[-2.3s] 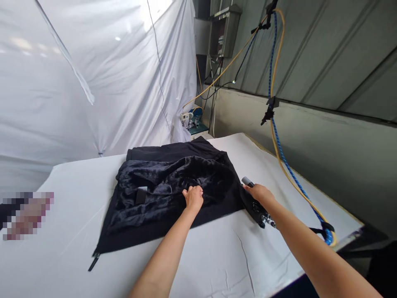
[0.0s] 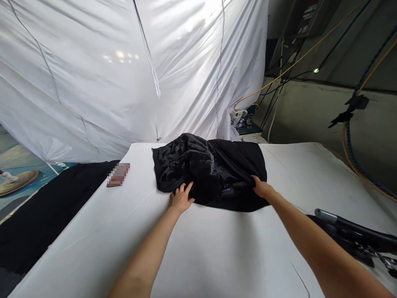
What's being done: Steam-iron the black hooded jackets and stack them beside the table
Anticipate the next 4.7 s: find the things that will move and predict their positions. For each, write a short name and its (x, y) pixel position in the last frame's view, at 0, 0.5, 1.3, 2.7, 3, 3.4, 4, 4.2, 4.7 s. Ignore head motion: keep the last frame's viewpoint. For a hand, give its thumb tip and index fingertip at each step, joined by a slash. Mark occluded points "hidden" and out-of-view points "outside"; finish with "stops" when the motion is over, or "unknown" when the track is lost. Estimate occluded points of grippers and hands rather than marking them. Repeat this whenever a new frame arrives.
black fleece-lined jacket: (210, 172) (218, 178) (220, 157) (216, 188) stops
left hand: (192, 199)/(192, 182) (178, 204)/(179, 198) (158, 161)/(160, 149) (240, 244)/(256, 237) (265, 232)/(272, 226) (273, 240)/(275, 221) (269, 244)/(283, 235) (274, 250)/(287, 241) (277, 246)/(287, 241)
right hand: (250, 180)/(253, 172) (295, 206)/(296, 204) (295, 157)/(296, 148) (309, 239)/(302, 226) (303, 234)/(303, 222) (298, 232)/(301, 220) (302, 230)/(295, 219) (319, 243)/(303, 225) (313, 244)/(300, 226)

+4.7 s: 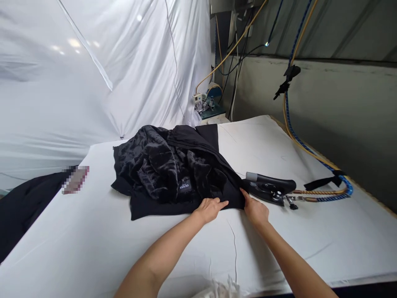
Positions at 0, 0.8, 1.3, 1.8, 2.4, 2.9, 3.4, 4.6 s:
black steam iron with hose: (269, 189) (269, 189) (269, 189) (277, 179) (231, 193) (224, 196) (210, 200) (218, 198)
left hand: (218, 207)/(228, 201) (217, 200)/(211, 182) (218, 199)/(210, 181) (214, 194)/(209, 181) (155, 196)/(159, 189) (139, 186)/(136, 186) (132, 186)/(132, 185) (171, 211)/(179, 206)
right hand: (246, 199)/(241, 187) (249, 198)/(242, 187) (248, 179)/(249, 169) (259, 168)/(266, 169) (218, 191)/(225, 183) (210, 197)/(218, 188) (193, 198)/(205, 192) (202, 196)/(212, 190)

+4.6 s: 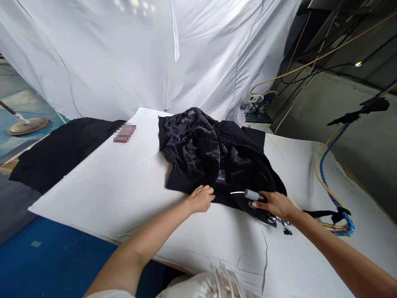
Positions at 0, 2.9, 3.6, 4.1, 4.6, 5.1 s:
black fleece-lined jacket: (217, 159) (208, 155) (209, 154) (209, 157) (207, 157) (214, 158)
black steam iron with hose: (259, 208) (181, 183) (177, 188) (201, 198) (204, 191) (244, 211)
left hand: (209, 200)/(216, 198) (171, 160)/(176, 153) (168, 145)/(171, 151) (176, 165)/(174, 156) (171, 170)/(168, 168) (170, 171)/(169, 167)
right hand: (252, 201)/(257, 198) (174, 176)/(183, 176) (169, 182)/(180, 181) (193, 192)/(203, 191) (196, 186)/(206, 184) (234, 201)/(241, 202)

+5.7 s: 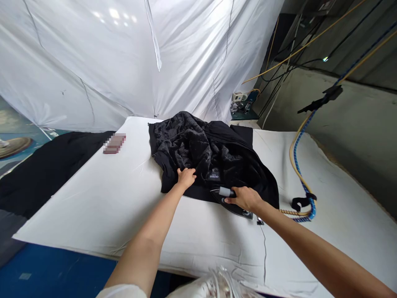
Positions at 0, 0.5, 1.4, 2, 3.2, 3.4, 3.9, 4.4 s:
black fleece-lined jacket: (208, 159) (208, 159) (205, 156) (204, 156) (200, 156) (204, 158) (208, 161) (204, 162)
black steam iron with hose: (236, 203) (237, 202) (212, 190) (204, 186) (223, 199) (252, 210) (278, 222) (280, 216)
left hand: (194, 176)/(195, 177) (183, 178)/(186, 178) (176, 175)/(181, 166) (165, 171)/(162, 169) (183, 170)/(186, 167) (213, 176)/(212, 165) (227, 175)/(225, 176) (227, 176)/(225, 179)
right hand: (225, 198)/(233, 194) (225, 194)/(231, 193) (198, 185)/(206, 182) (191, 179)/(201, 177) (211, 191)/(219, 190) (241, 195)/(249, 198) (272, 202)/(279, 209) (272, 195)/(280, 202)

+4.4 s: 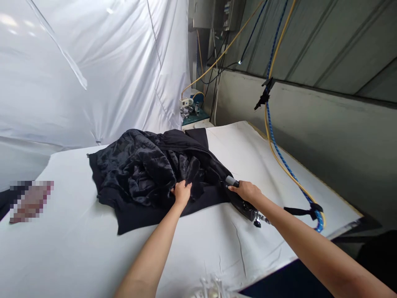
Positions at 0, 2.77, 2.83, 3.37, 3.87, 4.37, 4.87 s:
black fleece-lined jacket: (161, 178) (161, 178) (162, 178) (166, 173) (171, 173) (160, 175) (162, 177)
black steam iron with hose: (242, 199) (253, 173) stops
left hand: (190, 183)/(189, 186) (143, 217)/(144, 217) (149, 212)/(150, 208) (167, 196)/(164, 183) (105, 207)/(107, 201) (135, 206)/(136, 204) (159, 213)/(177, 204)
right hand: (229, 185)/(238, 188) (227, 182)/(230, 185) (221, 174)/(222, 175) (218, 172)/(216, 165) (187, 185)/(194, 175) (196, 183)/(198, 176) (231, 178)/(231, 177)

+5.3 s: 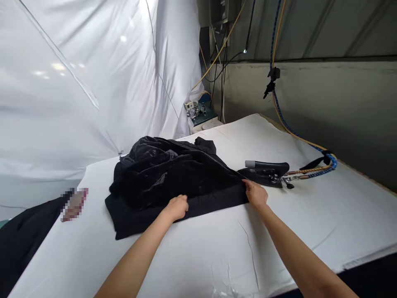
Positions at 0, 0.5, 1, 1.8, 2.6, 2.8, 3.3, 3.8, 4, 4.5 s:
black fleece-lined jacket: (174, 184) (177, 182) (177, 178) (177, 178) (177, 178) (177, 178) (177, 178) (177, 178) (173, 176) (172, 175)
black steam iron with hose: (265, 174) (265, 174) (266, 174) (245, 188) (232, 193) (222, 194) (190, 201) (155, 211) (150, 213) (136, 218)
left hand: (186, 208)/(194, 210) (231, 197)/(229, 184) (233, 196)/(228, 182) (188, 207)/(187, 198) (176, 209)/(173, 201) (173, 211)/(171, 201) (149, 216)/(151, 204) (125, 216)/(127, 205) (119, 213)/(119, 208) (116, 203)/(118, 190)
right hand: (247, 182)/(243, 179) (250, 186)/(244, 178) (250, 168)/(255, 164) (233, 188)/(238, 182) (221, 195)/(227, 188) (210, 198)/(217, 191) (176, 205)/(186, 195) (138, 214)/(151, 203) (132, 212)/(146, 203) (117, 218)/(132, 209)

